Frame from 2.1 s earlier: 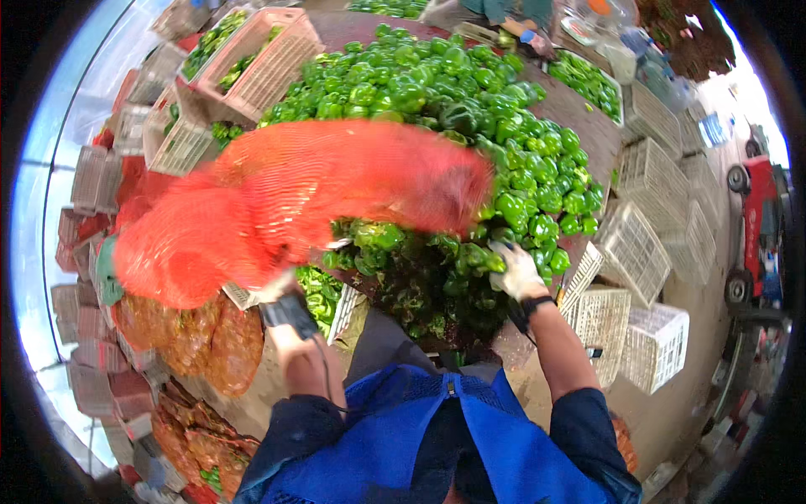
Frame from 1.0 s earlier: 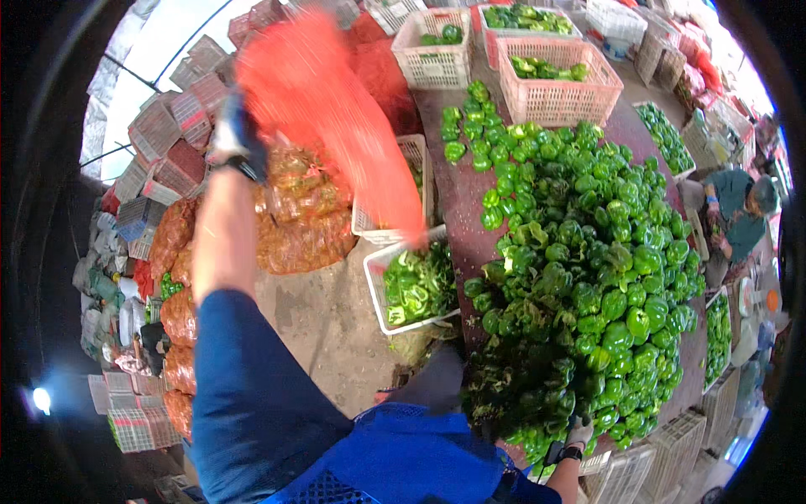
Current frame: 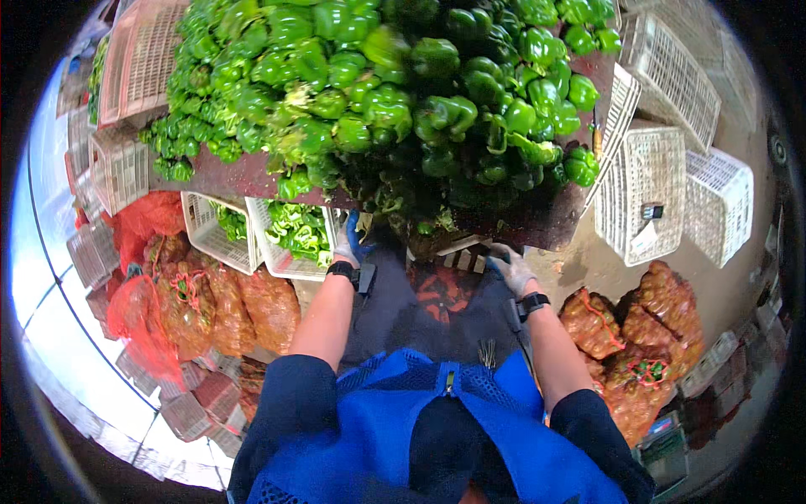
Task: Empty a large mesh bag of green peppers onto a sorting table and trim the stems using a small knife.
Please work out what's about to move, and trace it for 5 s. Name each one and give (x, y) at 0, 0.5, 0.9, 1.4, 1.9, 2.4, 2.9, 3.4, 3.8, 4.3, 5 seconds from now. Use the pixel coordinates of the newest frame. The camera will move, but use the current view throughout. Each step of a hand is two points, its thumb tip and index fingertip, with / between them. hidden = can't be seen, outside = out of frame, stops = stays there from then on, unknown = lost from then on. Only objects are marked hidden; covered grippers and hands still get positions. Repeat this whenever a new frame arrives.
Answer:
folding stool with red patterned seat: (441, 292) (441, 292) (441, 292) (441, 292) (441, 292) (441, 292) (436, 299) (429, 338) (419, 309) (433, 292) hidden
left hand: (349, 217)/(360, 213) (385, 195)/(402, 192) (372, 192)/(392, 188) (362, 211)/(375, 206) (351, 267)/(354, 261) (310, 217)/(290, 212) (392, 249)/(391, 241) (410, 258)/(410, 250) (416, 246)/(413, 235) (415, 232)/(402, 224) (410, 227)/(405, 216)
right hand: (488, 258)/(492, 245) (441, 222)/(427, 215) (445, 232)/(440, 227) (463, 266)/(470, 253) (450, 265)/(452, 246) (448, 282)/(450, 263) (442, 303)/(446, 282) (438, 341)/(434, 331) (418, 308)/(415, 292) (482, 233)/(484, 226) (443, 260)/(443, 250)

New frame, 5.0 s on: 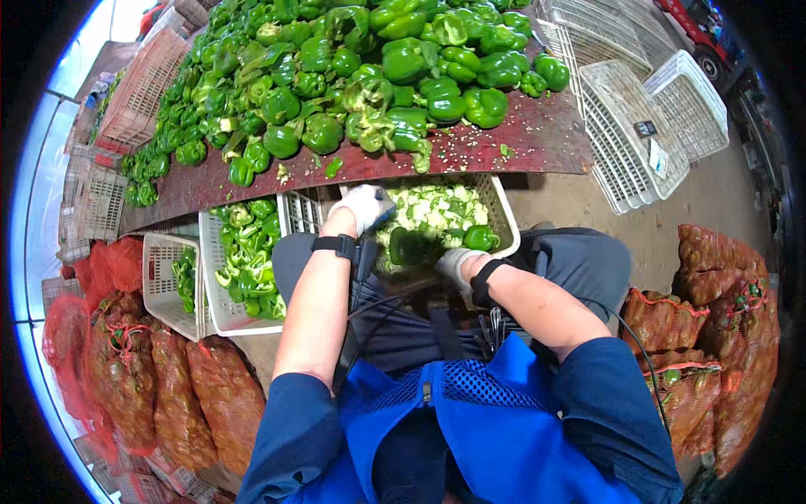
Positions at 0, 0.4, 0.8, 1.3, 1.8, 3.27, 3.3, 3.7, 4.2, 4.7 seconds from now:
pale pepper scrap: hidden hidden hidden hidden hidden (394, 205) (391, 205) (399, 207) (399, 194) (424, 195)
small green bell pepper: (485, 107) (485, 107) (485, 107) (523, 133) (508, 137) (515, 139) stops
round green bell pepper: (442, 101) (442, 101) (442, 101) (487, 125) (478, 131) stops
left hand: (392, 205)/(385, 202) (425, 244)/(401, 232) (426, 242)/(414, 232) (486, 140)/(491, 100) (315, 133)/(311, 116) (293, 287)/(273, 275) (292, 288)/(273, 276) (255, 238)/(254, 221) (388, 185)/(383, 174) (417, 181)/(419, 181)
right hand: (451, 282)/(448, 273) (470, 250)/(467, 239) (461, 243)/(461, 241) (521, 144)/(535, 115) (496, 160)/(514, 120) (387, 216)/(390, 210) (387, 213)/(390, 209) (413, 213)/(399, 197) (417, 212)/(408, 177) (430, 210)/(422, 183)

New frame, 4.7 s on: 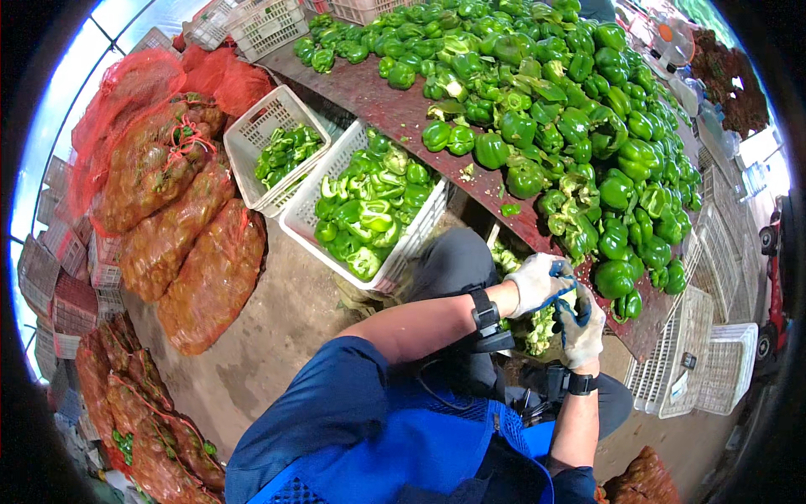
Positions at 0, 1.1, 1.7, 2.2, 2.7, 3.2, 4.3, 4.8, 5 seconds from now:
left hand: (571, 284)/(570, 283) (430, 193)/(422, 168) (393, 183)/(383, 160) (382, 207)/(372, 192) (418, 168)/(409, 156) (381, 181)/(369, 164) (368, 195)/(355, 179) (422, 150)/(423, 139) (521, 179)/(531, 164)
right hand: (561, 308)/(570, 286) (540, 334)/(552, 318) (529, 337)/(530, 322) (526, 336)/(529, 323) (524, 341)/(529, 328) (519, 334)/(524, 320) (518, 322)/(524, 313) (535, 315)/(545, 297) (551, 317)/(562, 297)

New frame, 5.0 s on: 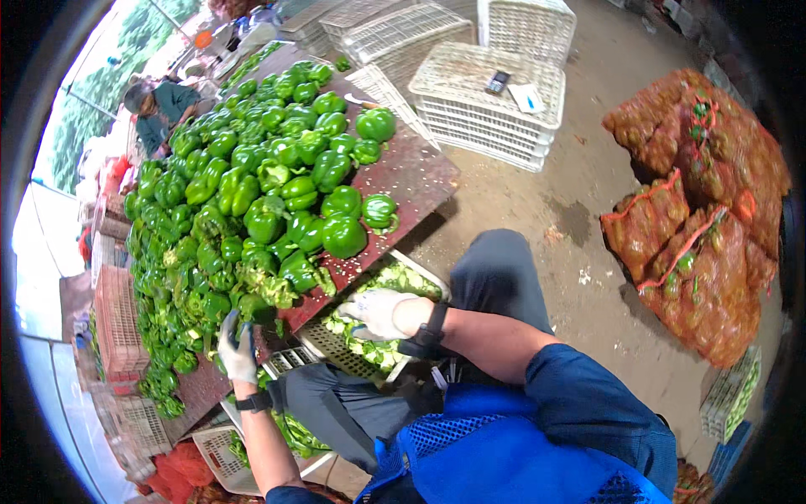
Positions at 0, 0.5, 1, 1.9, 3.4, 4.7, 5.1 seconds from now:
large green bell pepper: hidden (406, 113) (406, 113) (406, 113) hidden (407, 53) (407, 113)
left hand: (245, 328)/(236, 314) (321, 299)/(314, 278) (327, 232)/(324, 208) (340, 87)/(344, 75) (345, 113)/(348, 100) (339, 113)/(343, 93) (324, 69)/(330, 69)
right hand: (357, 334)/(345, 313) (362, 363)/(357, 348) (453, 160)/(443, 148) (447, 106)/(448, 91) (404, 124)/(405, 125) (409, 51)/(411, 39) (419, 99)/(420, 93)

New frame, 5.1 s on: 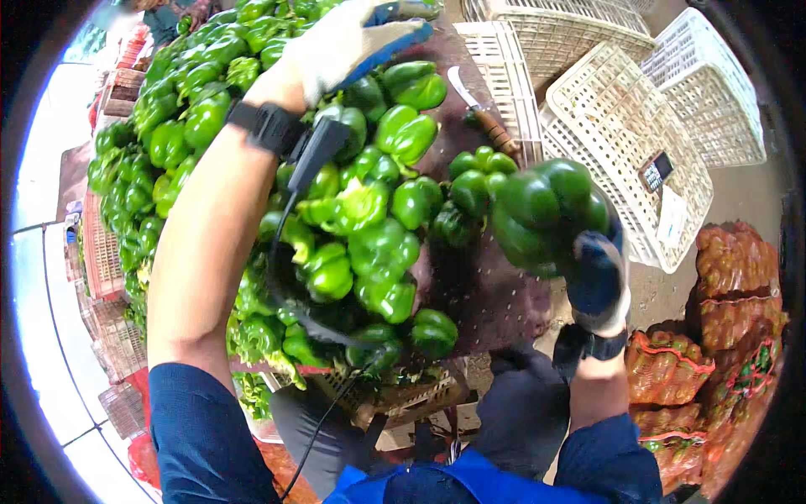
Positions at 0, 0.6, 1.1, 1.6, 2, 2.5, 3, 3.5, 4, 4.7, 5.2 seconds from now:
large green bell pepper: (548, 217) (359, 398) (329, 356) (336, 343) (336, 354) (348, 349) (332, 333) (326, 333) (328, 343) (320, 342) (333, 351)
curved knife with wooden handle: (480, 113) (480, 113) (480, 113) (480, 113) (473, 85) (514, 65) (342, 393) (328, 371) (346, 356) (338, 380) (328, 354)
left hand: (430, 32)/(440, 26) (343, 453)/(345, 414) (317, 387)/(318, 365) (322, 370)/(320, 352) (333, 374)/(328, 358) (338, 371)/(337, 355) (299, 364)/(318, 343) (304, 361)/(311, 345) (312, 367)/(313, 357) (300, 368)/(310, 358) (325, 376)/(327, 362)
right hand: (586, 239)/(585, 185) (365, 454)/(357, 421) (407, 361)/(406, 335) (422, 304)/(417, 284) (479, 107)/(495, 89) (498, 72)/(509, 63) (347, 401)/(346, 384) (345, 386)/(341, 372) (349, 369)/(352, 354) (343, 392)/(344, 374) (335, 384)/(332, 362)

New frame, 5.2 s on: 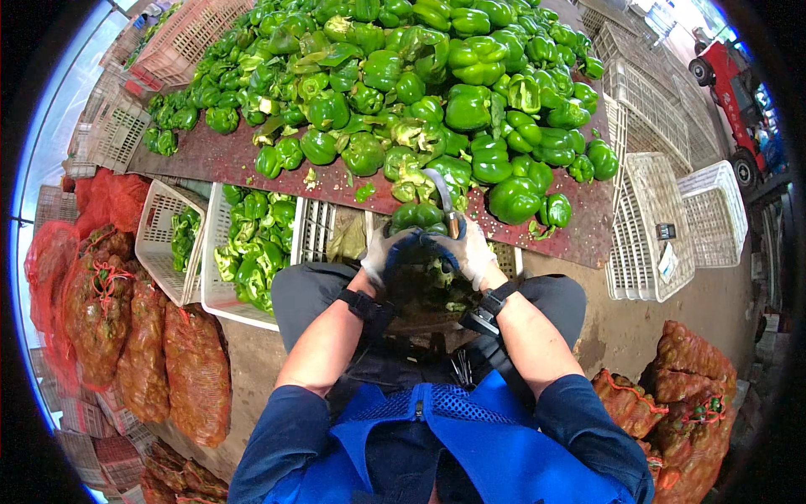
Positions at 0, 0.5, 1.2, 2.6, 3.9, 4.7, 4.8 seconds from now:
large green bell pepper: (418, 223) (422, 230) (436, 240) (435, 216) (432, 229) (422, 224) (423, 224)
curved knife with wooden handle: (447, 204) (453, 202) (463, 191) (463, 189) (446, 201) stops
left hand: (413, 231)/(420, 221) (417, 241)/(430, 221) (398, 251)/(415, 222) (420, 239)/(426, 210) (443, 242)/(443, 224) (432, 232)/(435, 220) (431, 228)/(435, 219)
right hand: (430, 237)/(438, 217) (439, 242)/(437, 229) (479, 223)/(463, 215) (449, 227)/(447, 214) (443, 245)/(447, 232) (438, 239)/(446, 220) (438, 239)/(446, 220)

